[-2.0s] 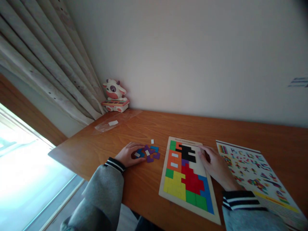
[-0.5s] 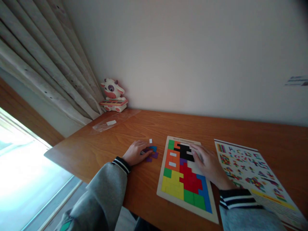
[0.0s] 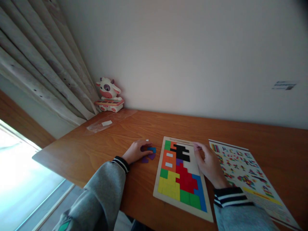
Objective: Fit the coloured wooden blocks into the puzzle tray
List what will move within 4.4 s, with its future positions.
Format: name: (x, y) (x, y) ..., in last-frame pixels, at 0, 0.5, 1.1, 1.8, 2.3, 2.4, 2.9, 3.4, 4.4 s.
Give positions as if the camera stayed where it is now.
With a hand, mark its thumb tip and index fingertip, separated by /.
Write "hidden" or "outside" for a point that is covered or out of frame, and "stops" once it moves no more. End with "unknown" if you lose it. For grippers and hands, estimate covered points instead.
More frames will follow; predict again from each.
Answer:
blue L-shaped wooden block: (152, 150) (158, 148) (189, 143) (182, 145) (184, 146) (184, 146) (184, 145) (183, 145) (186, 146)
left hand: (153, 153)/(153, 144) (160, 153)/(159, 146) (181, 162)/(184, 154) (181, 163)/(183, 155) (180, 162)/(182, 155) (180, 162)/(182, 155) (179, 159)/(180, 153) (179, 160)/(180, 153) (149, 140)/(150, 142)
right hand: (195, 148)/(192, 144) (192, 148)/(189, 145) (192, 144)/(192, 143) (185, 143)/(184, 144) (190, 147)/(186, 143) (189, 148)/(185, 143) (188, 150)/(183, 144) (189, 149)/(184, 144) (192, 147)/(187, 142)

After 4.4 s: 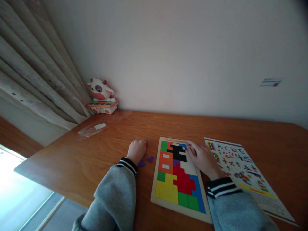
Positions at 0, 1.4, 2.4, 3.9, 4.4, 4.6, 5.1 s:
blue L-shaped wooden block: (183, 146) hidden hidden (186, 147) (187, 147) (188, 146) (188, 151)
left hand: (145, 142)/(146, 144) (176, 154)/(176, 151) stops
right hand: (189, 147)/(184, 142) (181, 142)/(179, 139) (179, 148)/(173, 139) (187, 150)/(185, 144) (188, 149)/(187, 144) stops

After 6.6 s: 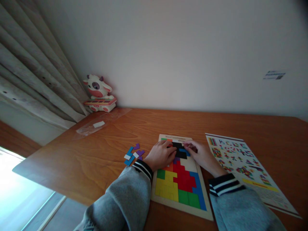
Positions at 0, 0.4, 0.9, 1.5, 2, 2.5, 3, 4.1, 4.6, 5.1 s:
purple wooden block: (137, 146) (137, 146) (140, 149) (144, 151) (145, 150) (155, 144) (151, 140) (150, 140) (153, 140) (154, 140)
purple wooden block: hidden hidden (151, 157) (151, 157) (151, 157) (151, 157) (150, 151) (149, 148) stops
purple wooden block: (141, 153) (141, 153) hidden hidden hidden hidden hidden hidden hidden (146, 146)
blue L-shaped wooden block: (130, 151) (130, 151) (130, 151) hidden hidden (143, 148) hidden (142, 148) hidden hidden
left hand: (176, 152)/(177, 150) (175, 152)/(175, 150) (153, 143)/(150, 142) (140, 143)/(137, 146) (145, 141)/(139, 145) (154, 149)/(156, 143) (152, 147)/(154, 142) (152, 152)/(152, 144) (153, 151)/(154, 146) (151, 149)/(153, 143)
right hand: (186, 146)/(183, 144) (185, 146)/(181, 143) (190, 142)/(186, 140) (192, 141)/(188, 140) (191, 141)/(187, 139) (192, 141)/(187, 140) (191, 142)/(187, 140) stops

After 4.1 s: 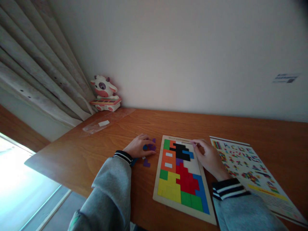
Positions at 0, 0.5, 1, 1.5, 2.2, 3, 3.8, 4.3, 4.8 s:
purple wooden block: (153, 148) (153, 147) (153, 146) (152, 146) (156, 142) (192, 141) (186, 144) stops
left hand: (155, 152)/(156, 145) (156, 151)/(158, 146) (155, 149)/(157, 144) (155, 149)/(156, 143) (158, 146)/(161, 140) (172, 156)/(175, 154) (170, 155)/(173, 155) stops
right hand: (194, 145)/(190, 142) (193, 145)/(189, 142) (193, 145)/(189, 142) (193, 145)/(189, 142) (191, 144)/(188, 142) (191, 141)/(190, 137) (188, 145)/(183, 143) (189, 148)/(183, 143) (190, 149)/(183, 139)

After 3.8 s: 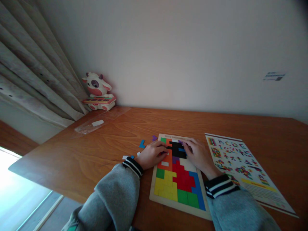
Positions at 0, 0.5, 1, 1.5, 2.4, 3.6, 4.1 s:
left hand: (167, 153)/(169, 154) (167, 154)/(169, 154) (167, 154)/(169, 154) (167, 153)/(170, 153) (155, 144)/(157, 141) (144, 134)/(142, 140) (140, 142)/(141, 141)
right hand: (184, 143)/(179, 141) (185, 146)/(179, 141) (186, 146)/(179, 137) (189, 145)/(182, 135) (177, 149)/(176, 150) (176, 156)/(177, 153) (183, 149)/(182, 148)

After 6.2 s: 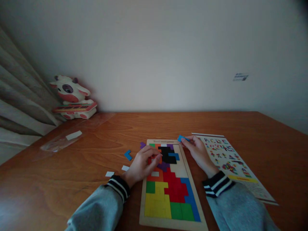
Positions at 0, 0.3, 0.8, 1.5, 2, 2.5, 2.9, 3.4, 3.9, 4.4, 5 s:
blue L-shaped wooden block: (181, 139) (182, 140) (184, 141) (178, 148) stops
left hand: (159, 157)/(161, 159) (162, 165)/(163, 166) (162, 167)/(164, 168) (163, 169)/(164, 170) (163, 170)/(164, 171) (162, 169)/(164, 170) (162, 169)/(164, 170) (141, 156)/(145, 149) (153, 172)/(160, 161) (162, 186)/(169, 176) (163, 189)/(169, 175)
right hand: (182, 138)/(182, 139) (181, 141)/(180, 138) (182, 141)/(182, 138) (179, 149)/(174, 146) (180, 151)/(173, 147) (179, 148)/(176, 144) (178, 149)/(177, 145) (179, 147)/(178, 145) (174, 162)/(172, 156) (174, 162)/(171, 159) (174, 161)/(171, 161)

